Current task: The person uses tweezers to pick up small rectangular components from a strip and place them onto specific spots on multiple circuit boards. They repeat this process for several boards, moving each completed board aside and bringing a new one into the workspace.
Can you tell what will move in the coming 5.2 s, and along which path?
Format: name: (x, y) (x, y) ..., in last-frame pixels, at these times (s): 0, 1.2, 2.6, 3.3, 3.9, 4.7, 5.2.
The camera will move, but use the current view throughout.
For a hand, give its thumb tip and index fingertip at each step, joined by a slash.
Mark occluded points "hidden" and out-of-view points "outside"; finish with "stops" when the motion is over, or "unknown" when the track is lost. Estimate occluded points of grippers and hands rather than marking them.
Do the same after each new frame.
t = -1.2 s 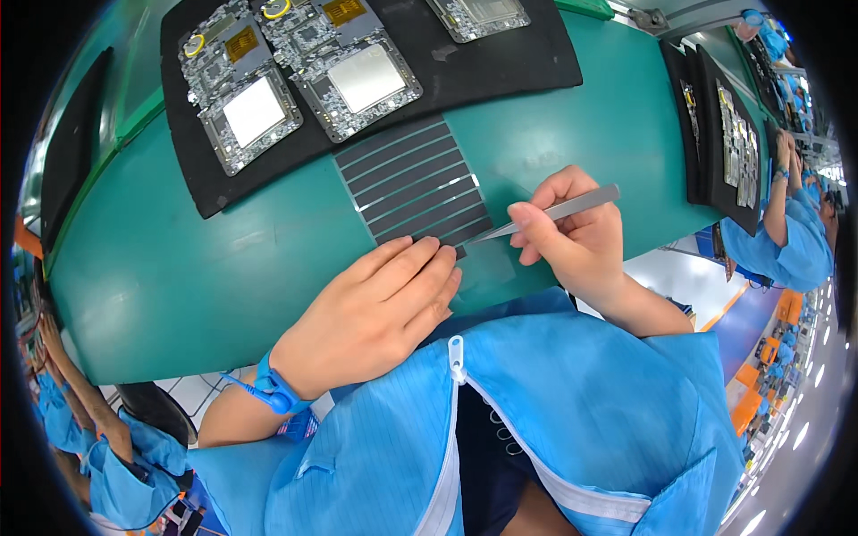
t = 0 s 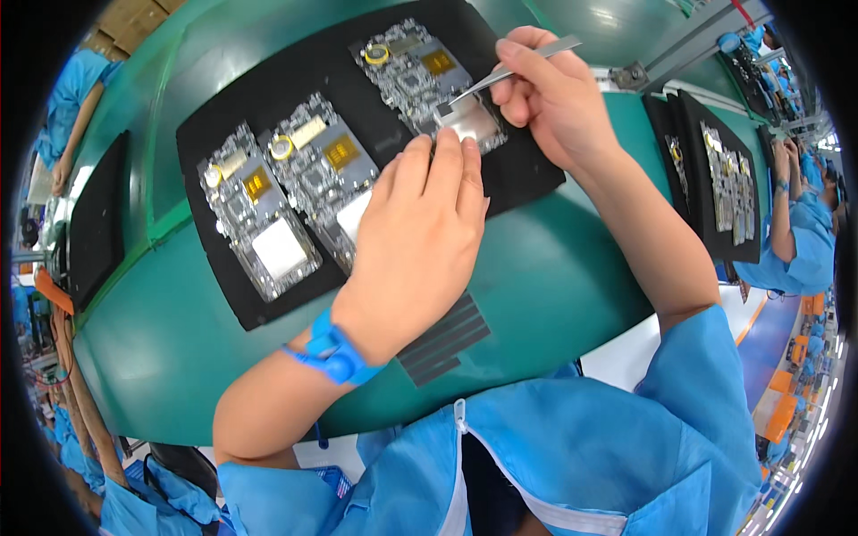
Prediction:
metal tweezers: (516, 70) (491, 75) (515, 105) (522, 342) (531, 321) (407, 163) (408, 162)
small black rectangular pad: (444, 109) (431, 125) stops
small black rectangular pad: hidden hidden hidden (453, 362) (469, 359) (362, 222) (366, 220)
left hand: (469, 212)/(467, 161) (455, 201)/(457, 158) (456, 211)/(455, 167) (445, 416)/(443, 386) (441, 415)/(442, 385) (371, 285)/(372, 253) (371, 288)/(371, 249)
right hand: (510, 46)/(503, 44) (475, 55)/(477, 59) (487, 88)/(499, 79) (500, 345)/(520, 328) (525, 305)/(538, 287) (385, 149)/(408, 140) (385, 146)/(409, 135)

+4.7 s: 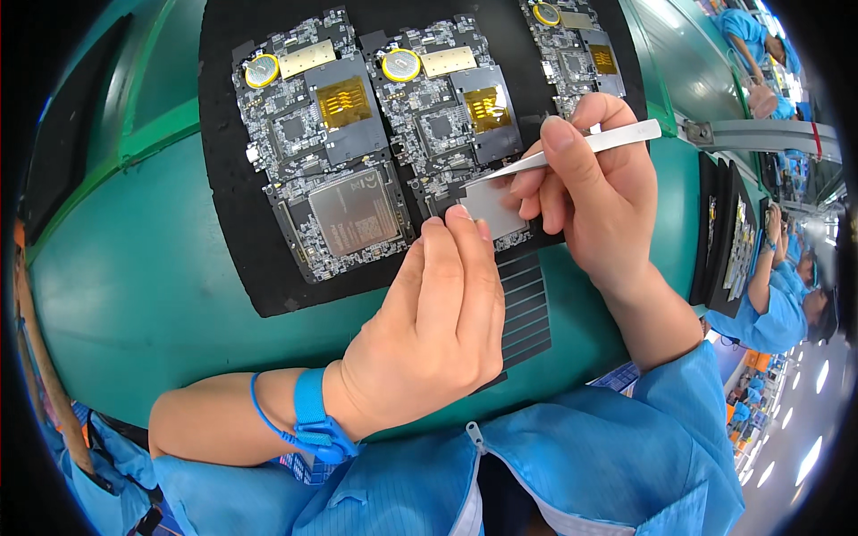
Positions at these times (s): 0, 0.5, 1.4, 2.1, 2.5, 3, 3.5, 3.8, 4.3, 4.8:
metal tweezers: (566, 151) (561, 149) (582, 193) (590, 219) (582, 370) (578, 362) (577, 364) (616, 340) (445, 135) (441, 131)
small black rectangular pad: (457, 192) (456, 188) hidden (444, 161) (444, 161) (444, 161) (444, 161) (444, 161) hidden hidden
small black rectangular pad: hidden hidden hidden hidden (495, 372) (495, 372) (497, 371) (535, 367) (328, 196) (331, 191)
left hand: (449, 273)/(467, 236) (449, 277)/(468, 232) (454, 275)/(468, 228) (461, 320)/(470, 270) (463, 428)/(465, 398) (456, 435)/(463, 399) (458, 435)/(466, 400) (456, 442)/(463, 404) (399, 307)/(366, 243) (393, 290)/(366, 245)
right hand: (557, 126)/(566, 123) (552, 121)/(564, 117) (565, 181)/(584, 181) (568, 211)/(602, 183) (570, 364)/(594, 350) (570, 358)/(589, 341) (565, 363)/(589, 347) (636, 319)/(642, 306) (418, 105)/(451, 93) (421, 98)/(453, 90)

